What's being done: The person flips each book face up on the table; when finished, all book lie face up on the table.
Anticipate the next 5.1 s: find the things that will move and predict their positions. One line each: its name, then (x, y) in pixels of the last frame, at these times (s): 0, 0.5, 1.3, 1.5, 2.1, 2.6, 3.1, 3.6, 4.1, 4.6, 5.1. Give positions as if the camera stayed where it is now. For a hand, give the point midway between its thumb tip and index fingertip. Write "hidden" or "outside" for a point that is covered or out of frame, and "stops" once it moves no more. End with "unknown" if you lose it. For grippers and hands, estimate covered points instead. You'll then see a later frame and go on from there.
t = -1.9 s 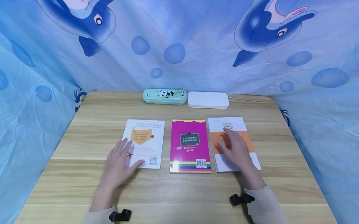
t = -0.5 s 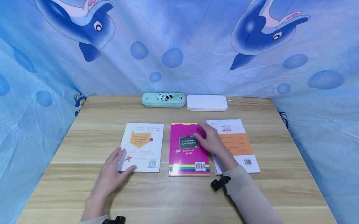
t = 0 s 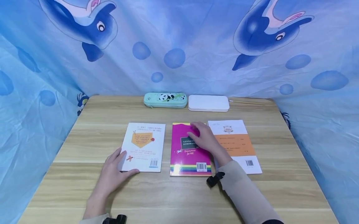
white book with cartoon cat cover: (143, 146) (143, 146) (145, 146) (147, 146) (147, 146) (146, 148) (145, 143) (145, 137) (147, 132) (153, 133) (157, 139)
left hand: (127, 162) (127, 164) (129, 164) (130, 165) (128, 165) (127, 166) (121, 159) (120, 157) (122, 155) (129, 157) (128, 152)
right hand: (185, 129) (180, 128) (171, 126) (167, 127) (162, 129) (162, 127) (162, 124) (164, 116) (169, 108) (172, 105) (169, 117)

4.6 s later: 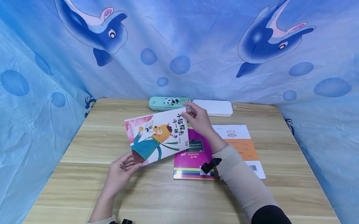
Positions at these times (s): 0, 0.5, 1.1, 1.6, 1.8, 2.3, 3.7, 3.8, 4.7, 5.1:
white book with cartoon cat cover: (159, 136) (162, 141) (164, 146) (163, 146) (163, 146) (163, 146) (153, 149) (152, 149) stops
left hand: (135, 159) (135, 153) (136, 151) (135, 139) (138, 138) (135, 140) (129, 164) (129, 164) (128, 162) (129, 160)
right hand: (178, 109) (175, 120) (177, 130) (184, 144) (184, 149) (183, 147) (172, 134) (171, 133) (168, 131) (172, 129)

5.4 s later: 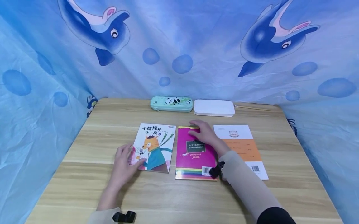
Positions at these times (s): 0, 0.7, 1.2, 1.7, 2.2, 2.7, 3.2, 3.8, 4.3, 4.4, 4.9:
magenta ABC book: (196, 152) (196, 152) (196, 152) (196, 152) (196, 153) (196, 153) (197, 154) (205, 142) (204, 138) (205, 138) (205, 148)
left hand: (135, 153) (159, 154) (167, 157) (181, 165) (181, 168) (180, 168) (182, 170) (182, 161) (178, 154) (178, 154) (182, 161)
right hand: (186, 127) (200, 127) (204, 129) (204, 131) (205, 131) (211, 131) (213, 132) (222, 125) (226, 120) (226, 119) (218, 118)

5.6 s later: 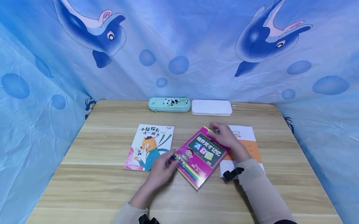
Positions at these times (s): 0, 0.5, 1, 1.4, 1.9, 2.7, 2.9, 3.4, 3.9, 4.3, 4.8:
magenta ABC book: (201, 156) (202, 156) (202, 156) (200, 154) (196, 152) stops
left hand: (175, 156) (179, 154) (183, 159) (182, 168) (180, 166) unknown
right hand: (205, 128) (216, 136) (221, 142) (217, 136) (209, 131) (203, 128) (203, 127) (209, 124) (221, 125) (235, 125) (245, 129)

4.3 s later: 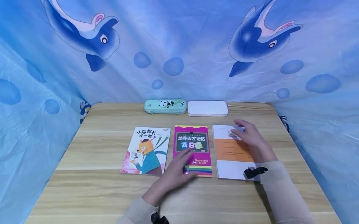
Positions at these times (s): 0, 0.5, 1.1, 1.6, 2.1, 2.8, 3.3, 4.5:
white and orange illustrated book: (236, 152) (236, 152) (236, 154) (236, 154) (237, 152) (240, 153) (242, 154) (247, 148)
left hand: (194, 163) (199, 166) (209, 171) (218, 174) (220, 171) (220, 170) (221, 172) (220, 166)
right hand: (231, 125) (241, 129) (244, 133) (245, 134) (247, 133) (257, 131) (261, 131) (272, 130)

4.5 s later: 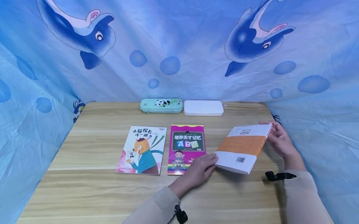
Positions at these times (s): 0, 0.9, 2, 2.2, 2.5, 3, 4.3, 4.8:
white and orange illustrated book: (242, 146) (236, 134) (228, 151) (227, 152) (227, 153) (227, 153) (230, 154) (233, 152)
left hand: (216, 164) (208, 148) (197, 147) (193, 145) (193, 143) (196, 139) (209, 151) (216, 156)
right hand: (266, 129) (262, 118) (238, 123) (234, 125) (235, 129) (246, 140) (251, 138) (245, 135)

